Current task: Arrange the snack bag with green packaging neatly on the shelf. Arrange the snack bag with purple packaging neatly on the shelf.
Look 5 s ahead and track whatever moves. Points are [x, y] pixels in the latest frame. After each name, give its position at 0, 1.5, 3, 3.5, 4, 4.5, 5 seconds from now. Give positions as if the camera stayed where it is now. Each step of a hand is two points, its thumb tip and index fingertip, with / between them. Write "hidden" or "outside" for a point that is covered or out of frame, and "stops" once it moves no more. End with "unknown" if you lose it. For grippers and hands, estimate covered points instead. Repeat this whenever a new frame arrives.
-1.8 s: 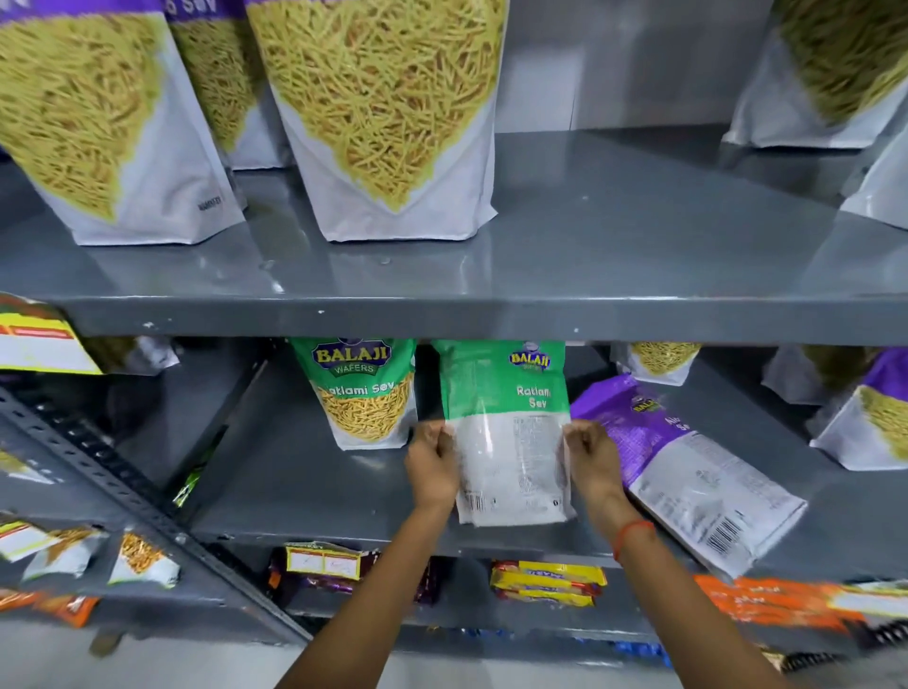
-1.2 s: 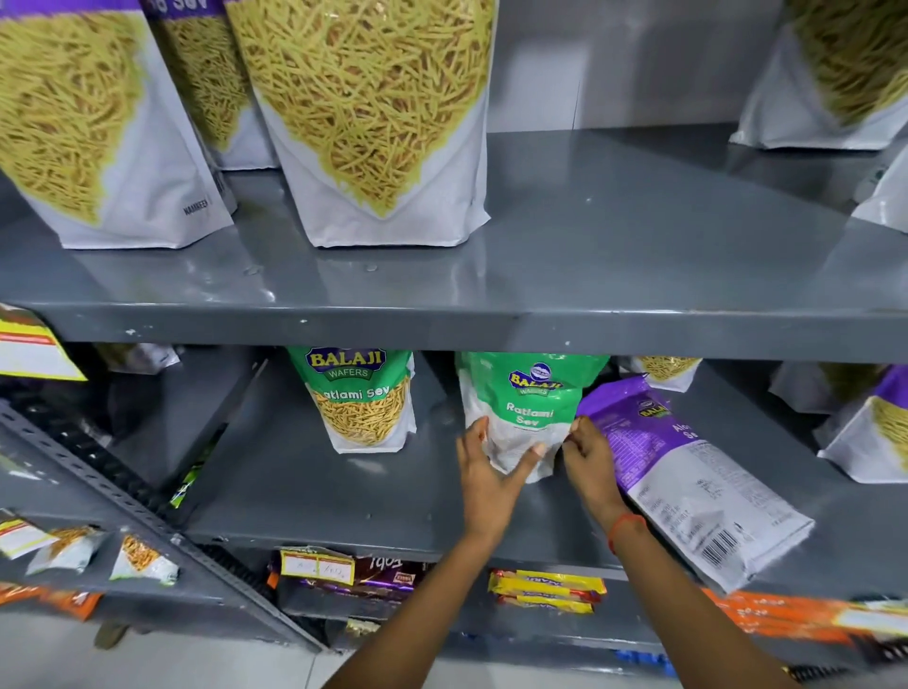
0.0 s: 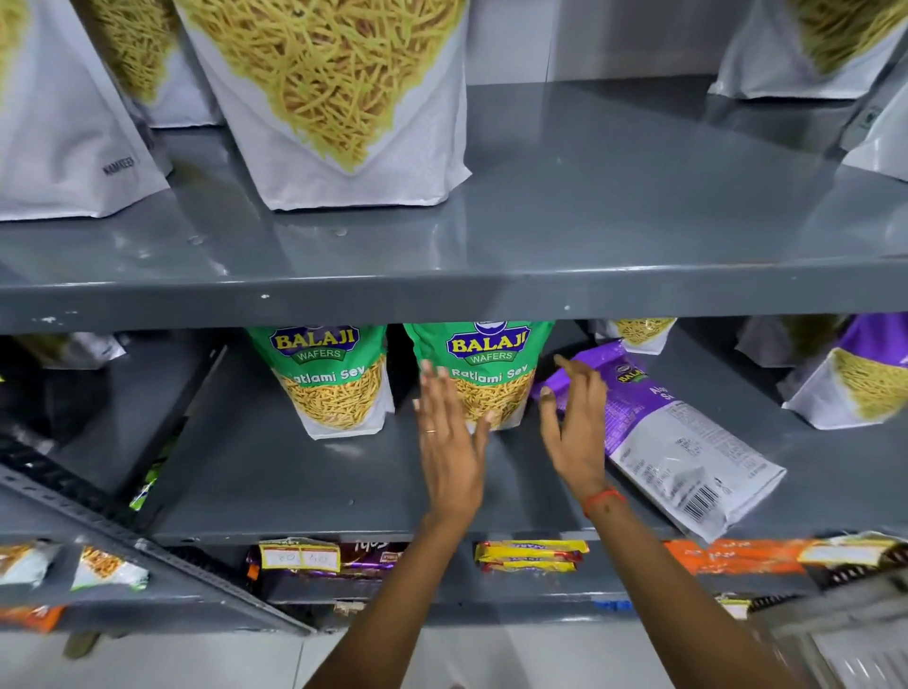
purple Balaji Aloo Sev bag: [670, 440] [713, 370] [702, 351] stops
purple Balaji Aloo Sev bag: [856, 372] [856, 372] [856, 372] [839, 342] outside outside outside
left hand: [490, 405]/[436, 365] [728, 437]/[681, 410] [788, 424]/[758, 375] [873, 407]/[814, 392] outside outside/[907, 477] [702, 417]/[630, 397]
right hand: [545, 388]/[558, 360] [747, 432]/[736, 419] [819, 409]/[836, 375] outside outside outside [756, 424]/[760, 387]

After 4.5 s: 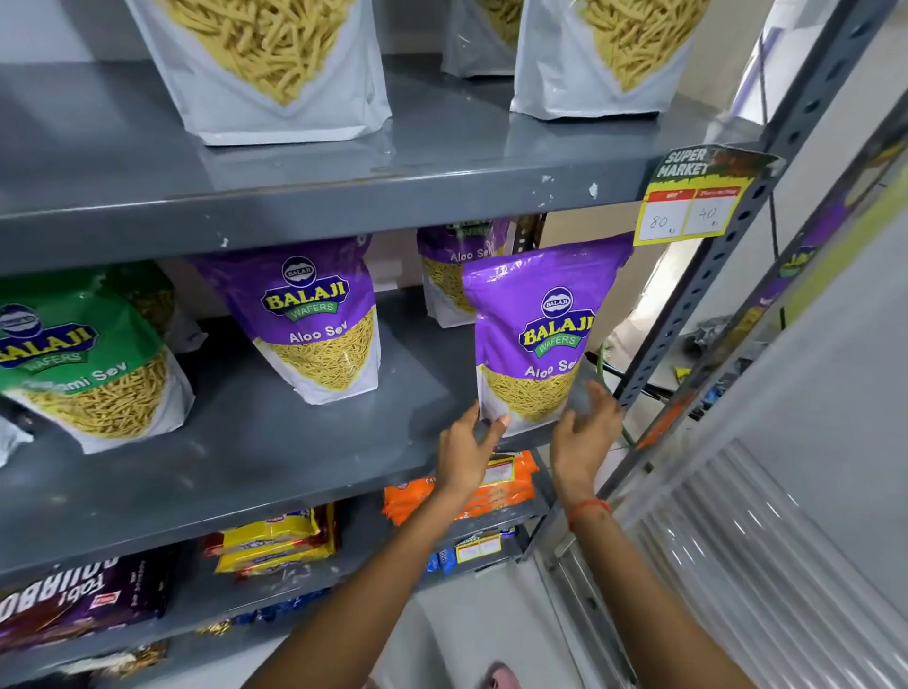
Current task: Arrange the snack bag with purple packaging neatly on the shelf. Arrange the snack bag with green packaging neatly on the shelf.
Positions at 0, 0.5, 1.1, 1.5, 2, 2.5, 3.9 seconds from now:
green Balaji Ratlami Sev bag: [74, 361] [74, 361] [74, 361] [74, 361] [74, 361] [74, 361] [86, 432]
purple Balaji Aloo Sev bag: [308, 317] [308, 317] [339, 344] [365, 371] [356, 370] [344, 392] [344, 392]
left hand: [509, 415]/[491, 402] [328, 383]/[270, 376] [342, 423]/[295, 397] [372, 468]/[319, 429] [357, 475]/[310, 435] [314, 471]/[258, 439] [73, 552]/[62, 492]
right hand: [570, 414]/[587, 385] [379, 381]/[388, 346] [381, 415]/[385, 372] [397, 443]/[409, 398] [377, 447]/[395, 407] [382, 444]/[418, 402] [140, 504]/[150, 455]

